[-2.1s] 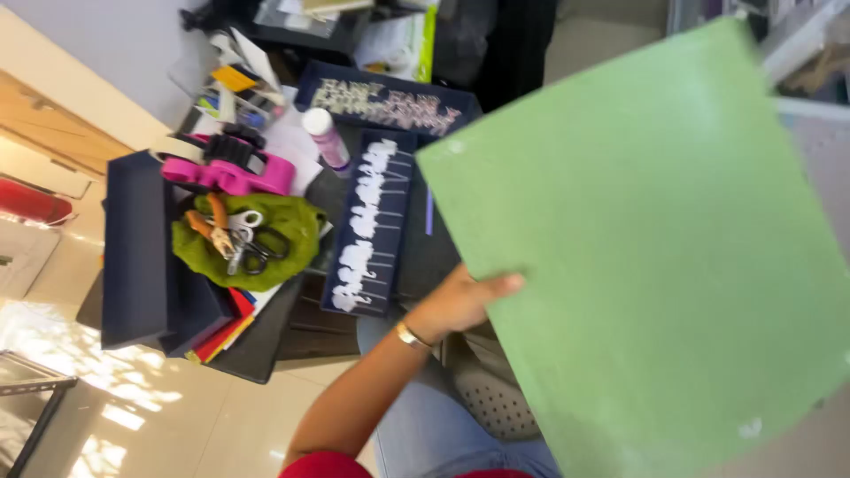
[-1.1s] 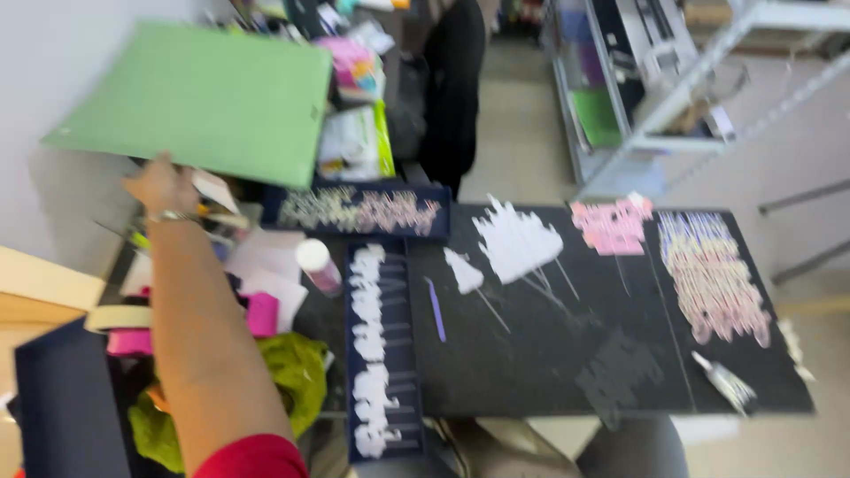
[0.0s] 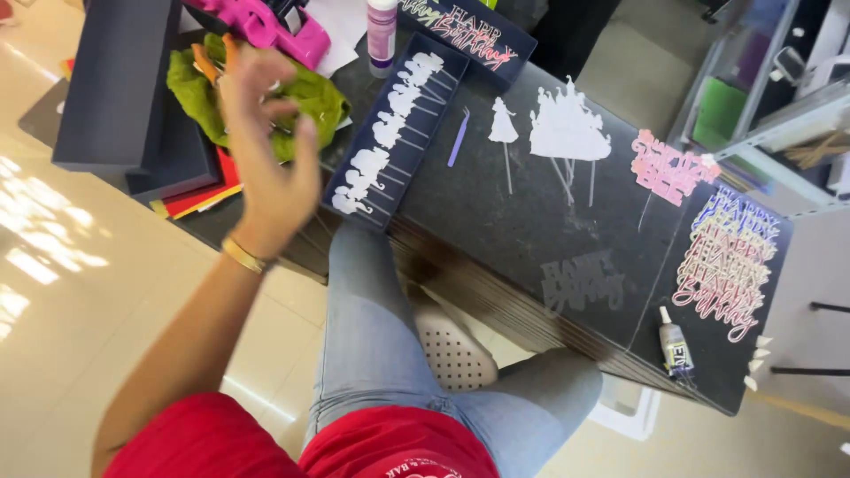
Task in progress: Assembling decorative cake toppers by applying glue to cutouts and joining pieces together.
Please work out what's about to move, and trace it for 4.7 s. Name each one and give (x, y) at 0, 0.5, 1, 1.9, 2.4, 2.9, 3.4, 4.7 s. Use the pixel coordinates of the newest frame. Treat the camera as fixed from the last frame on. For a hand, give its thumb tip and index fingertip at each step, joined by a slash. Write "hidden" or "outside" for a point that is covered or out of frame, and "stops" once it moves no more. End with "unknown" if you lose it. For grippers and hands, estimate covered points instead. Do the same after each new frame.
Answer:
white-handled craft spatula: hidden (604, 403) (527, 356) (357, 120) (382, 115) (379, 125) (376, 134) (376, 134)
clear plastic Happy Birthday cutout: (582, 283) (582, 283) (582, 283) (582, 283) (582, 283) (582, 283) (598, 291) (633, 377)
left hand: (293, 114)/(261, 56) (567, 413)/(584, 372) (489, 354)/(491, 343) (355, 132)/(338, 126) (370, 136)/(369, 105) (551, 341)/(588, 305) (570, 304)/(593, 313) (636, 369)/(655, 352)

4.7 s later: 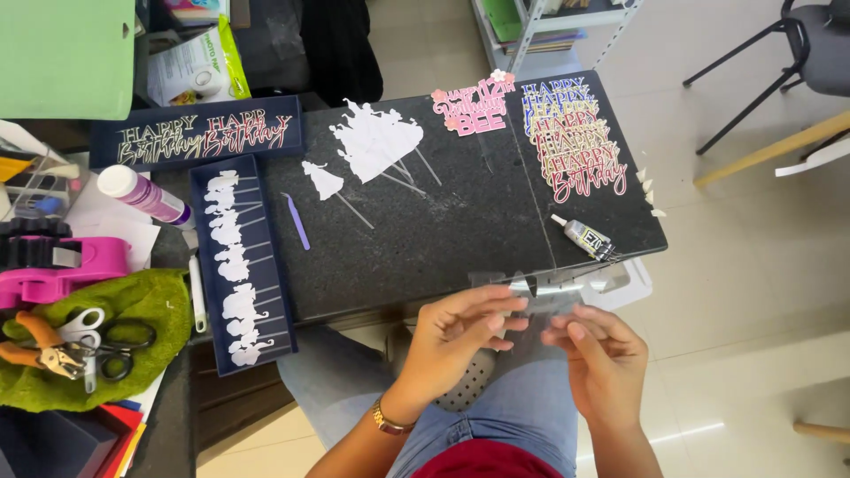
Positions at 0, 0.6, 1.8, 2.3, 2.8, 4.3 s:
clear plastic Happy Birthday cutout: (531, 303) (542, 325) (548, 317) (542, 313) (532, 315) (438, 256)
left hand: (498, 318)/(509, 288) (516, 337)/(530, 301) (539, 343)/(533, 299) (503, 315)/(491, 287) (495, 311)/(475, 279) (250, 136)/(205, 115)
right hand: (575, 330)/(577, 308) (581, 305)/(578, 304) (651, 284)/(652, 234) (661, 344)/(601, 324) (597, 351)/(590, 321) (501, 251)/(499, 245)

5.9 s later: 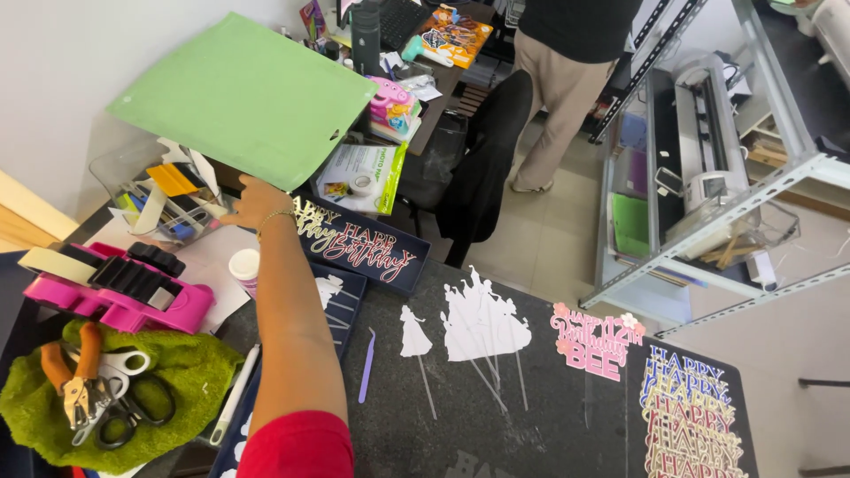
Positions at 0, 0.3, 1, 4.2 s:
gold Happy Birthday cutout with white back: (311, 223) (323, 244) (450, 473) outside
left hand: (266, 199)/(255, 186) (253, 182)/(252, 181) (404, 371)/(391, 337) (341, 210)/(338, 204)

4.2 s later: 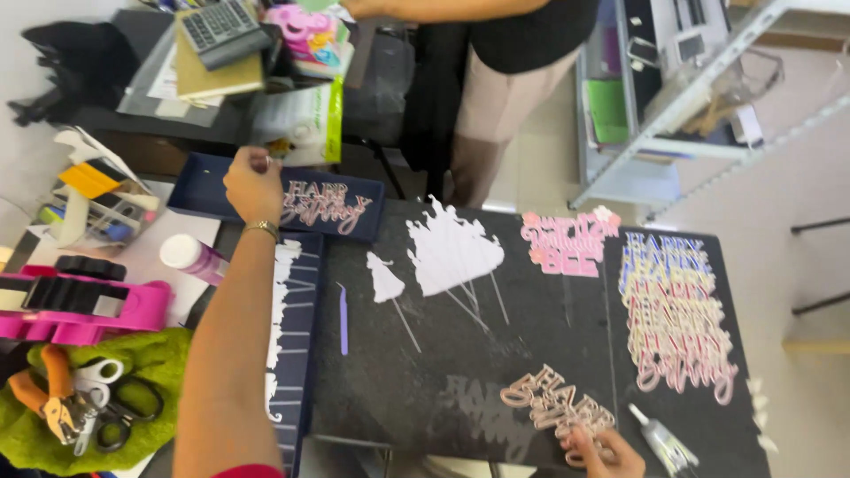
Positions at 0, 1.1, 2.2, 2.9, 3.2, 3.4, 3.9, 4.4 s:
gold Happy Birthday cutout with white back: (558, 404) outside outside outside outside outside outside outside
small gold letter Y: (270, 161) (584, 409) stops
glue tube with binder clip: (667, 445) (667, 445) hidden outside outside outside outside outside
small white glue cap: (636, 413) (636, 413) hidden (663, 435) (640, 419) stops
left hand: (275, 163)/(269, 158) outside outside outside outside outside outside outside
right hand: (578, 426)/(574, 443) outside outside (661, 448)/(660, 436) (639, 429)/(654, 411) outside outside outside

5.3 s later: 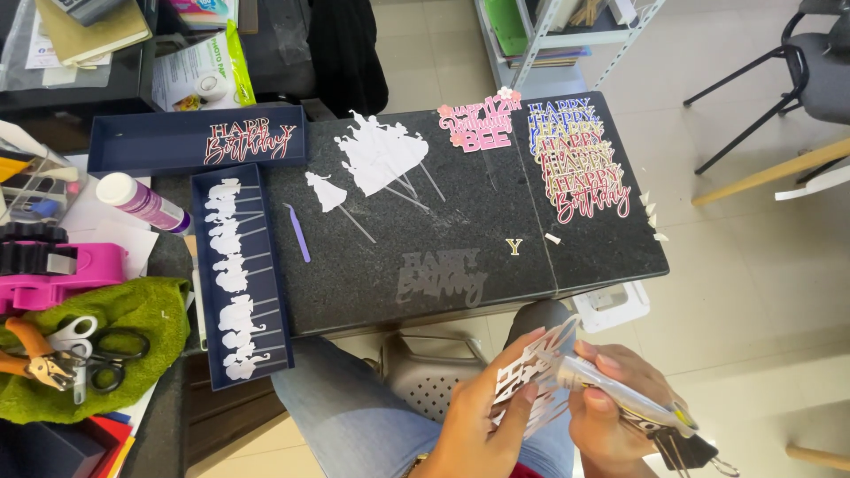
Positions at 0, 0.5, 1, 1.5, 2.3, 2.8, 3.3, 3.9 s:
gold Happy Birthday cutout with white back: (535, 376) (536, 372) (536, 372) (536, 373) (535, 374) (535, 373) (531, 364) (529, 359)
glue tube with binder clip: (624, 396) (627, 395) (626, 394) (644, 383) (659, 372) (664, 368) (646, 370) (629, 390)
left hand: (532, 386)/(541, 335) (530, 384)/(541, 330) (532, 383)/(542, 329) (532, 383)/(542, 331) (534, 385)/(543, 333) (531, 383)/(540, 332) (530, 375)/(538, 322) (528, 372)/(532, 315)
right hand: (598, 388)/(603, 364) (601, 388)/(609, 366) (599, 385)/(607, 364) (621, 370)/(638, 361) (641, 352)/(649, 347) (649, 351)/(671, 347) (630, 352)/(638, 347) (606, 373)/(618, 363)

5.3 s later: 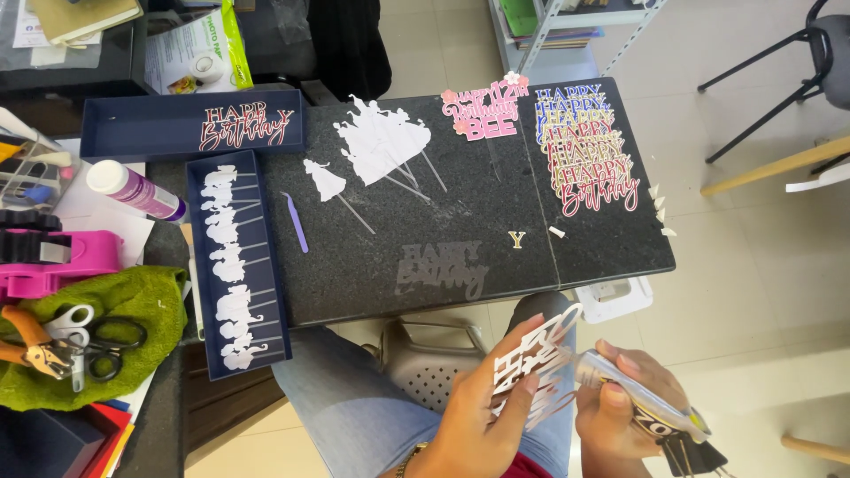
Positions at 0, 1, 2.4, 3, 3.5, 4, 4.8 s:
glue tube with binder clip: (640, 396) (631, 408) (607, 418) (619, 407) (601, 425) (589, 432) (608, 418)
left hand: (532, 379)/(540, 322) (532, 381)/(547, 326) (529, 379)/(543, 328) (530, 381)/(541, 328) (528, 380)/(539, 326) (517, 389)/(538, 326) (528, 381)/(536, 326)
right hand: (619, 380)/(633, 367) (607, 390)/(615, 374) (585, 400)/(591, 380) (599, 393)/(608, 375) (580, 406)/(586, 387) (567, 413)/(571, 397) (584, 399)/(590, 381)

